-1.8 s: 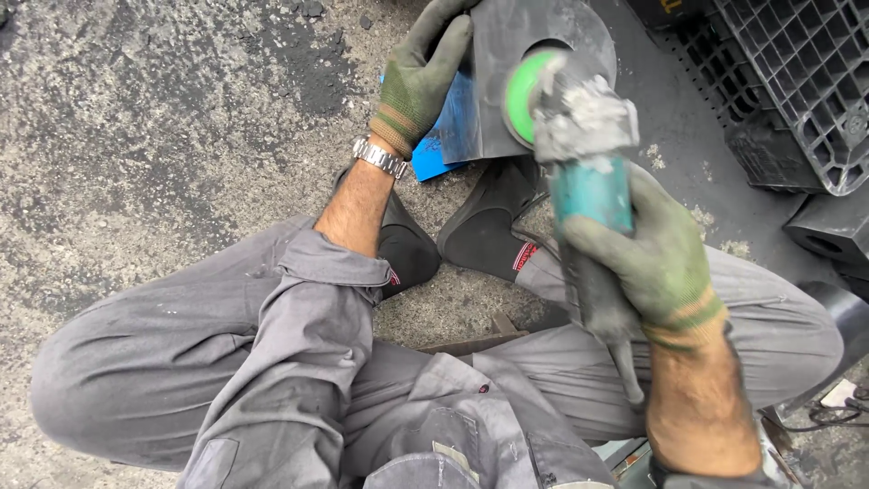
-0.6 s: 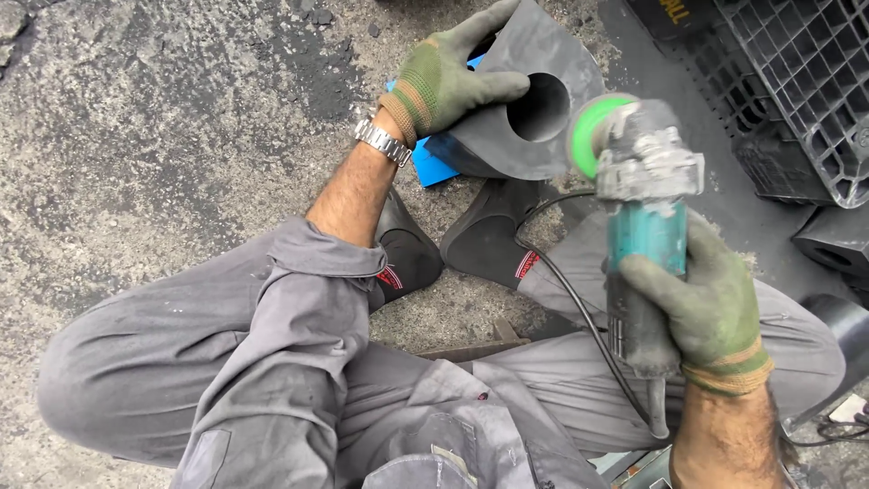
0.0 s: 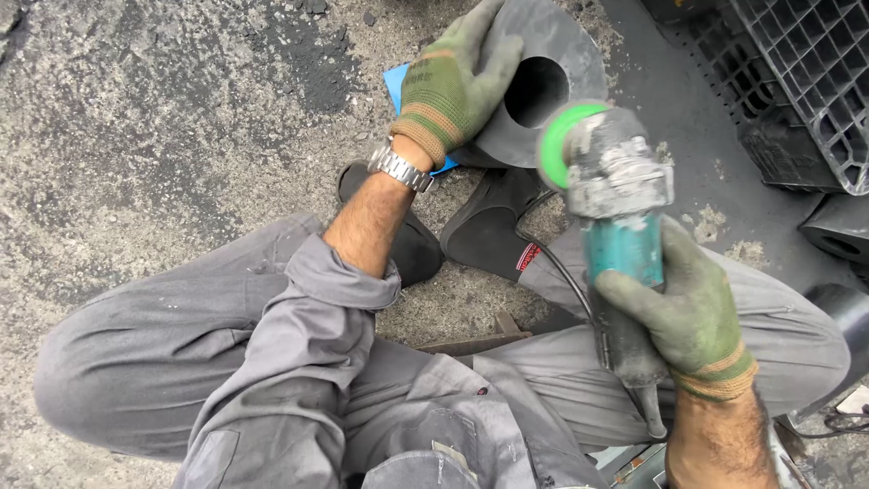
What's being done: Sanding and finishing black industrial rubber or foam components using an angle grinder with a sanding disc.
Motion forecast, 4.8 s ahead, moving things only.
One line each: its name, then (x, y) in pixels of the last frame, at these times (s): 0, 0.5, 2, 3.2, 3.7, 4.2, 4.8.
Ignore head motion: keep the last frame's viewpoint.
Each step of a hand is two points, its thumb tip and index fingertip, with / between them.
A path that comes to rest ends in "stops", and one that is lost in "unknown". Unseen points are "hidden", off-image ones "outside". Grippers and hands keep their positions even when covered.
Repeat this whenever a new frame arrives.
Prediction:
teal angle grinder with green disc: (623, 244) (602, 256) (634, 243) (646, 236) (601, 233) (588, 236) (593, 232)
black D-shaped rubber block with hole: (527, 88) (530, 89) (529, 87) (509, 88) (501, 96) stops
left hand: (516, 44)/outside (516, 48)/outside (462, 30)/(483, 34) (551, 50)/(544, 1) (482, 4)/outside (489, 5)/outside outside/(474, 8)
right hand: (604, 279)/(620, 228) (585, 292)/(605, 231) (607, 273)/(625, 226) (631, 268)/(635, 226) (583, 271)/(603, 201) (575, 274)/(591, 200) (577, 272)/(588, 208)

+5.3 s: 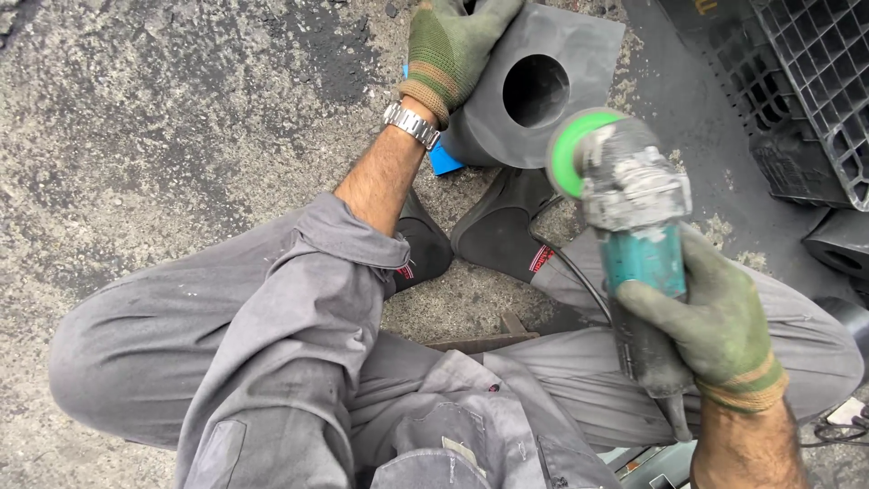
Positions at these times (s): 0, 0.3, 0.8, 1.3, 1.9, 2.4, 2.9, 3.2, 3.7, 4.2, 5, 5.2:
teal angle grinder with green disc: (641, 255) (599, 265) (620, 268) (655, 254) (697, 203) (619, 237) (615, 216) (642, 206) (747, 212) (639, 250) (625, 254) (642, 261)
black D-shaped rubber block with hole: (531, 90) (529, 90) (530, 89) (530, 99) (520, 77) (519, 81) (520, 77) (517, 77) (516, 79) (532, 84) (536, 97) (535, 99)
left hand: outside/(492, 19) outside/(487, 27) outside/(484, 26) outside/(511, 2) (521, 54)/(476, 37) (514, 24)/outside (502, 3)/outside (502, 2)/outside (496, 2)/outside (533, 50)/outside (475, 34)/(481, 32) (476, 34)/(482, 32)
right hand: (624, 292)/(639, 236) (586, 301)/(607, 234) (606, 309)/(620, 248) (640, 288)/(654, 237) (679, 234)/(688, 179) (605, 276)/(625, 206) (602, 259)/(616, 188) (622, 241)/(645, 172) (757, 238)/(705, 205) (618, 263)/(631, 225) (599, 275)/(622, 234) (616, 283)/(641, 241)

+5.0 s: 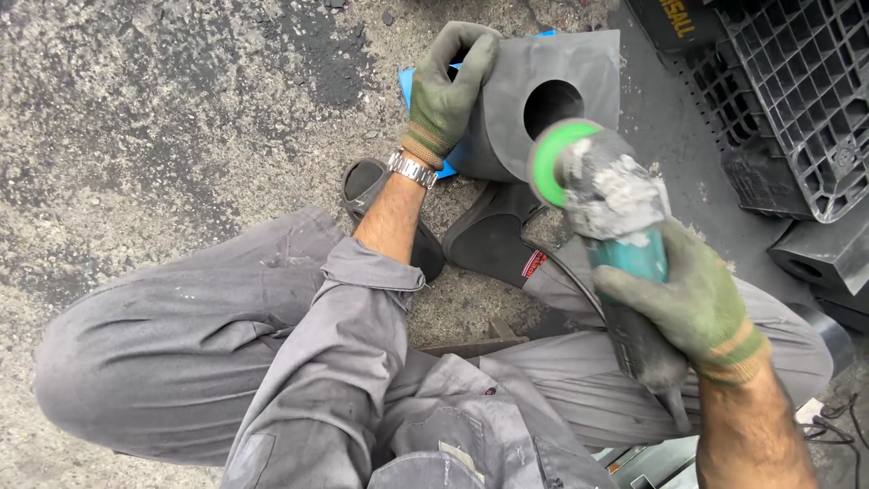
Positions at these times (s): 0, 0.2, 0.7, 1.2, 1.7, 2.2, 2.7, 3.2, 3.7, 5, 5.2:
teal angle grinder with green disc: (627, 258) (643, 265) (629, 267) (625, 263) (619, 263) (707, 256) (724, 280) (695, 271) (677, 259) (615, 257) (626, 264)
black D-shaped rubber block with hole: (543, 106) (541, 108) (538, 108) (536, 107) (531, 110) (534, 107) (567, 144) (539, 78) (568, 80) outside outside
left hand: (486, 44)/(491, 42) (487, 44)/(492, 42) (480, 44)/(488, 42) (482, 44)/(491, 44) (467, 44)/(488, 43) (457, 29)/(471, 30) (592, 206)/(575, 159) (567, 97)/(522, 57) (587, 83)/(537, 32) outside outside
right hand: (603, 278)/(623, 239) (618, 286)/(641, 246) (602, 288)/(620, 239) (600, 283)/(623, 235) (593, 284)/(619, 238) (692, 267)/(690, 232) (729, 283)/(706, 263) (696, 270)/(673, 266) (672, 262)/(662, 248) (613, 261)/(610, 241) (618, 276)/(623, 250)

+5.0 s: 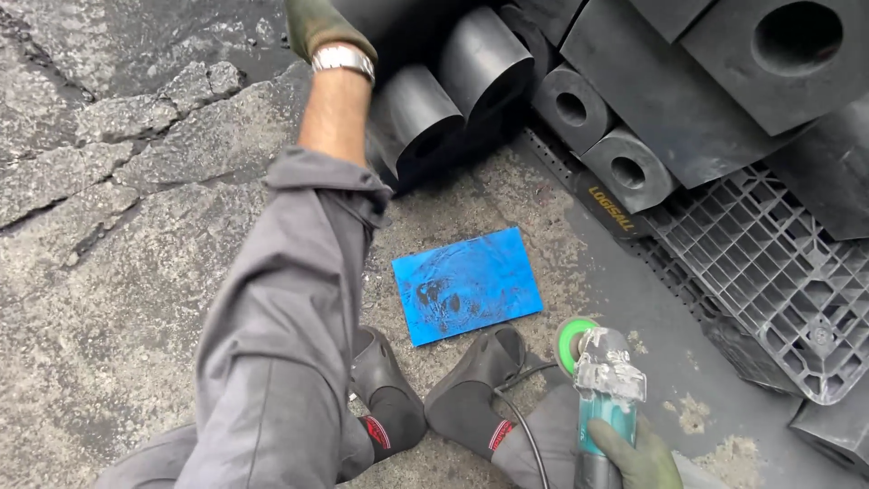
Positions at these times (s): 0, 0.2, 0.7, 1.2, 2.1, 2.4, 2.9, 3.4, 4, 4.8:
teal angle grinder with green disc: (606, 418) (618, 426) (644, 409) (712, 449) (605, 310) (546, 305) (561, 309) (541, 301) (525, 299) (500, 306)
black D-shaped rubber block with hole: (380, 16) (377, 31) (419, 6) hidden hidden hidden hidden hidden hidden hidden
black D-shaped rubber block with hole: outside outside outside outside outside outside outside outside (756, 457) (729, 457)
left hand: (285, 15)/(297, 22) (240, 35)/(240, 41) (486, 258)/(496, 252) outside (577, 374)/(566, 351) (525, 358)/(514, 344) (539, 363)/(528, 349) (521, 354)/(515, 351) (516, 356)/(511, 356) (502, 369)/(492, 355)
right hand: (600, 423)/(602, 400) (609, 440)/(615, 409) (640, 412)/(631, 390) (717, 464)/(695, 420) outside outside outside outside (743, 456)/outside (725, 452)/outside

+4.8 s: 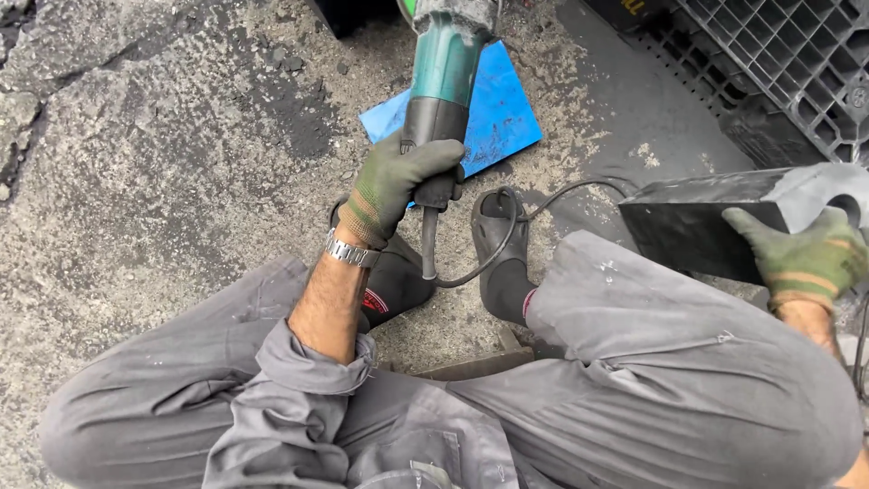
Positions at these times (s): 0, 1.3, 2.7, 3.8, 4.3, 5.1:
teal angle grinder with green disc: (444, 71) (360, 97) (635, 180) (617, 180) (616, 174) (544, 164)
black D-shaped rubber block with hole: (740, 224) (495, 64) (494, 56) stops
left hand: (454, 149)/(449, 144) (403, 189)/(423, 175) (616, 236)/(635, 243) (591, 236)/(622, 232) (595, 258)/(609, 227) (526, 231)/(564, 209)
right hand: (736, 223)/(806, 248) (532, 122)/(541, 63) (639, 186)/(614, 179) (604, 201)/(597, 171) (607, 188)/(599, 171) (528, 192)/(543, 140)

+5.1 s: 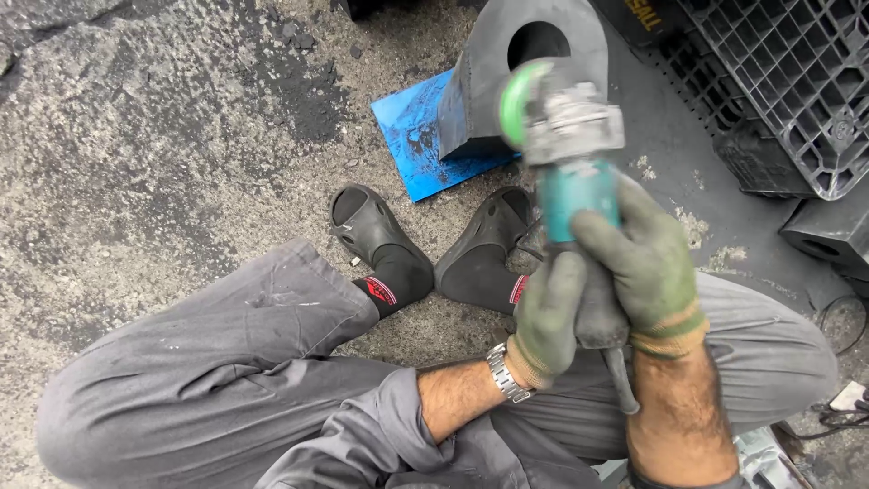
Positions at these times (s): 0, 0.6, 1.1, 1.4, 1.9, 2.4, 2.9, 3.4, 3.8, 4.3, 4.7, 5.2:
teal angle grinder with green disc: (578, 197) (613, 188) (623, 191) (587, 199) (600, 196) (670, 217) (636, 211) (765, 243) (690, 262) (657, 238) (555, 237) (547, 234)
black D-shaped rubber block with hole: (527, 75) (527, 75) (527, 75) (527, 75) (527, 75) (527, 75) (527, 75) (527, 75) (527, 78) (528, 101) (517, 94) (520, 96)
left hand: (551, 259)/(585, 241) (584, 249)/(607, 249) (594, 248)/(608, 243) (584, 260)/(611, 256) (588, 256)/(622, 260) (661, 272)/(661, 285) (621, 271)/(642, 263) (625, 179)/(570, 121) (557, 148)/(532, 77) (493, 96)/(499, 30) (467, 57)/(466, 4) (453, 51)/(467, 10)
right hand: (569, 224)/(579, 172) (610, 213)/(603, 176) (623, 213)/(616, 178) (602, 220)/(606, 173) (611, 214)/(612, 168) (696, 233)/(661, 205) (646, 233)/(643, 189) (794, 282)/(731, 244) (686, 289)/(677, 241) (641, 261)/(638, 226) (543, 268)/(556, 223) (532, 261)/(548, 221)

